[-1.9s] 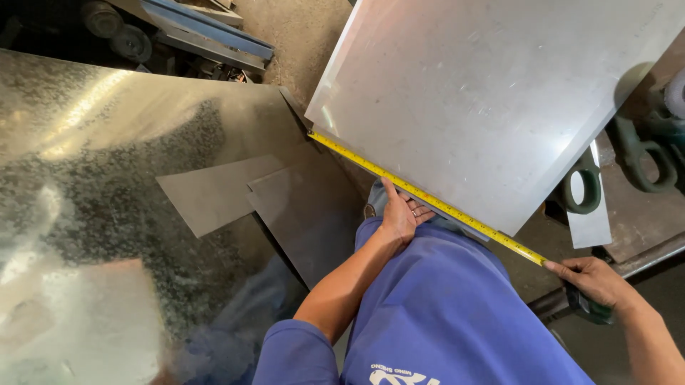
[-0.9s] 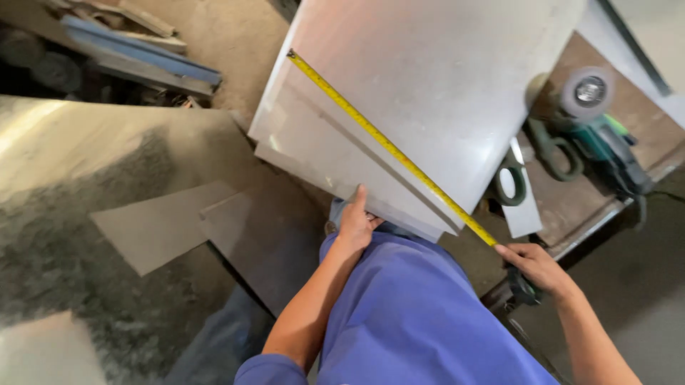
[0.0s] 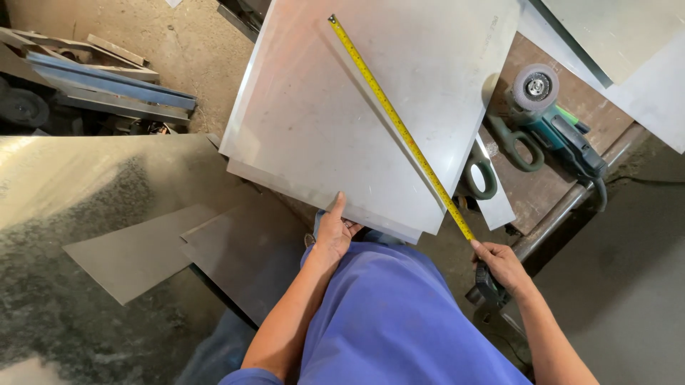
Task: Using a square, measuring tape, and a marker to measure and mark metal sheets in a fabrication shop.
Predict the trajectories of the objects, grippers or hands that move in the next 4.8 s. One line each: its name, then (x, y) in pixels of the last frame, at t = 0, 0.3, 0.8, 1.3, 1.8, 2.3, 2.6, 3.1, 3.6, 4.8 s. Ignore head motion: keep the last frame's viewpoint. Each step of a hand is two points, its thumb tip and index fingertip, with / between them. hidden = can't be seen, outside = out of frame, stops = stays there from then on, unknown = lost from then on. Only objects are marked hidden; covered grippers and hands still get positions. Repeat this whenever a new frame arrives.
tape measure with yellow blade: (487, 282) (485, 277) (498, 289) (439, 282) (407, 270) (394, 266) (394, 269) (393, 268) (458, 262) (481, 213)
metal sheet with notched corners: (369, 96) (359, 99) (380, 105) (366, 82) (368, 77) (365, 67) (373, 64) (375, 62) (367, 89) (360, 108)
left hand: (342, 196)/(352, 196) (330, 189)/(343, 186) (307, 197)/(341, 189) (327, 192)/(344, 197) (335, 188)/(352, 207) (334, 186)/(350, 210) (335, 185)/(349, 209) (333, 183)/(346, 209) (326, 190)/(348, 209) (341, 191)/(341, 183)
right hand: (474, 245)/(472, 262) (474, 237)/(471, 255) (467, 255)/(480, 273) (448, 244)/(436, 261) (428, 237)/(412, 250) (414, 233)/(397, 249) (411, 237)/(391, 249) (409, 235)/(389, 250) (464, 226)/(462, 243) (464, 179)/(453, 169)

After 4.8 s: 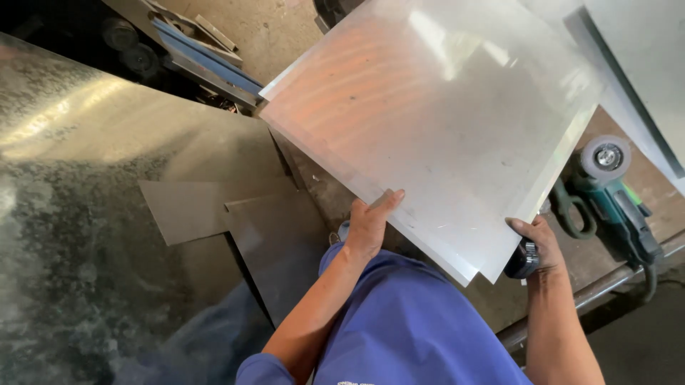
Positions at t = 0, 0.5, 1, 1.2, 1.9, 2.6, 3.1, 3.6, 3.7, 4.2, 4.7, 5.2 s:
tape measure with yellow blade: (522, 258) (471, 276) (428, 270) (431, 258) (413, 220) (436, 232) (429, 239) (339, 224) (333, 227) (344, 234) (342, 234) (339, 237)
metal sheet with notched corners: (433, 128) (328, 123) (163, 201) (227, 181) (268, 210) (271, 195) (266, 219) (275, 188) (278, 189) (291, 189) (289, 184) (288, 174)
smaller gray notched metal sheet: (215, 234) (215, 234) (215, 234) (215, 234) (215, 234) (215, 234) (215, 234) (215, 234) (215, 234) (245, 228) (220, 185) (207, 165)
left hand: (400, 196)/(400, 189) (237, 219)/(220, 194) (55, 158)/(28, 125) (164, 162)/(164, 155) (255, 221)/(252, 214) (274, 225)/(273, 225) (263, 247)/(256, 247) (301, 221)/(301, 220) (289, 229)/(286, 229) (265, 261)/(264, 268) (250, 214)/(252, 220) (262, 179)/(249, 182)
right hand: (513, 220)/(504, 209) (462, 230)/(456, 201) (395, 248)/(382, 237) (400, 236)/(392, 227) (381, 209)/(385, 204) (403, 222)/(405, 216) (397, 231)/(400, 226) (306, 220)/(320, 212) (303, 222)/(319, 214) (320, 221)/(334, 219) stops

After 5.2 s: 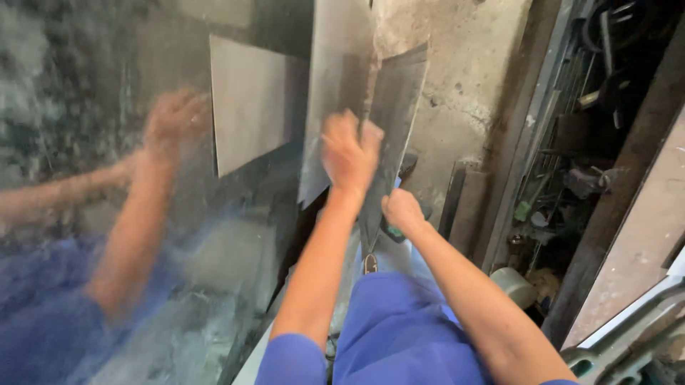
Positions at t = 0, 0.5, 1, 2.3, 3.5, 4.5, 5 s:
tape measure with yellow blade: (393, 229) (443, 258) (457, 325) (488, 302) (458, 333) (463, 326) (427, 326)
metal sheet with notched corners: (394, 123) (317, 60) (317, 60) hidden hidden hidden hidden
smaller gray notched metal sheet: (337, 86) (363, 128) (380, 107) (292, 189) stops
long tapered metal strip: hidden hidden hidden outside (235, 351) (217, 180) (212, 173)
left hand: (376, 131)/(354, 116) (346, 138)/(339, 144) (368, 98)/(362, 90) (490, 316)/(483, 308) (452, 342)/(452, 331) (444, 339)/(450, 325) (426, 341)/(418, 329)
right hand: (385, 197)/(392, 201) (425, 229)/(434, 221) (459, 295)/(459, 295) (391, 296)/(380, 292) (257, 363)/(240, 362) (219, 237)/(211, 235) (386, 338)/(360, 328)

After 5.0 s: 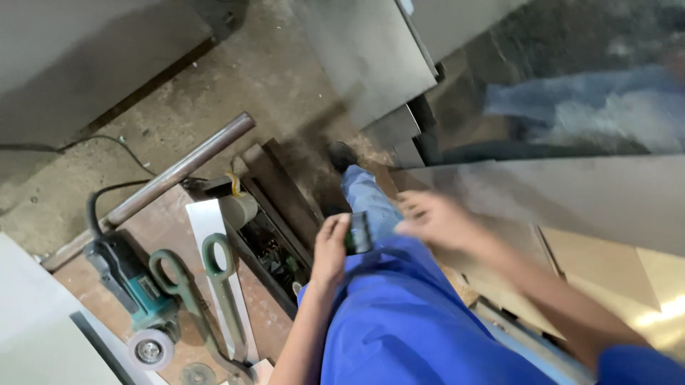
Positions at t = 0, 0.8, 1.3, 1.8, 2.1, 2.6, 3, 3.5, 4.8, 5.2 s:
tape measure with yellow blade: (358, 233) (355, 217) (454, 228) (426, 150) (425, 103) (428, 115) (439, 117) (438, 123) (417, 34) (416, 77)
left hand: (345, 219)/(352, 218) (351, 206)/(344, 201) (262, 130)/(265, 133) (239, 92)/(230, 109) (239, 91)/(234, 108) (242, 93)/(236, 106) (243, 93)/(239, 106) (240, 89)/(236, 104) (233, 86)/(227, 100) (234, 85)/(229, 99)
right hand: (403, 228)/(404, 195) (358, 239)/(347, 189) (442, 240)/(444, 220) (414, 142)/(421, 138) (414, 98)/(423, 97) (418, 107)/(424, 107) (428, 104)/(433, 105) (418, 114)/(429, 118) (414, 38)/(423, 37) (398, 87)/(417, 77)

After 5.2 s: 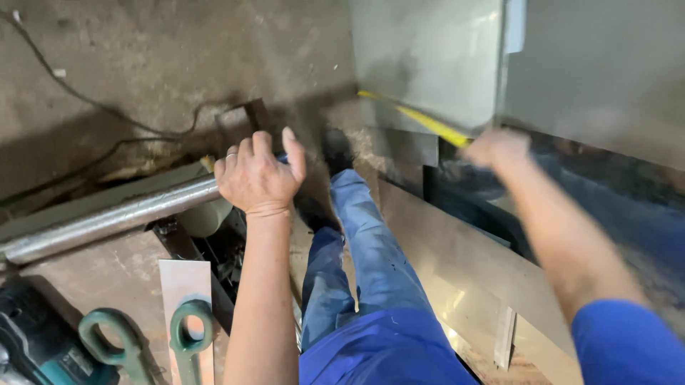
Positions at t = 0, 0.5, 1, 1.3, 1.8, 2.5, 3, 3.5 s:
tape measure with yellow blade: (484, 150) (447, 309) (452, 326) (448, 317) (437, 237) (424, 95) (275, 32) outside
left hand: (285, 129)/(270, 145) (295, 143)/(269, 153) (335, 264)/(316, 250) (351, 328)/(340, 313) (331, 310)/(317, 294) (270, 231)/(255, 220) (157, 165)/(147, 174) (141, 138)/(161, 168)
right hand: (460, 154)/(482, 146) (431, 293)/(433, 287) (435, 313)/(438, 298) (429, 306)/(433, 289) (417, 235)/(421, 209) (397, 109)/(399, 82) (273, 54)/(265, 30) outside

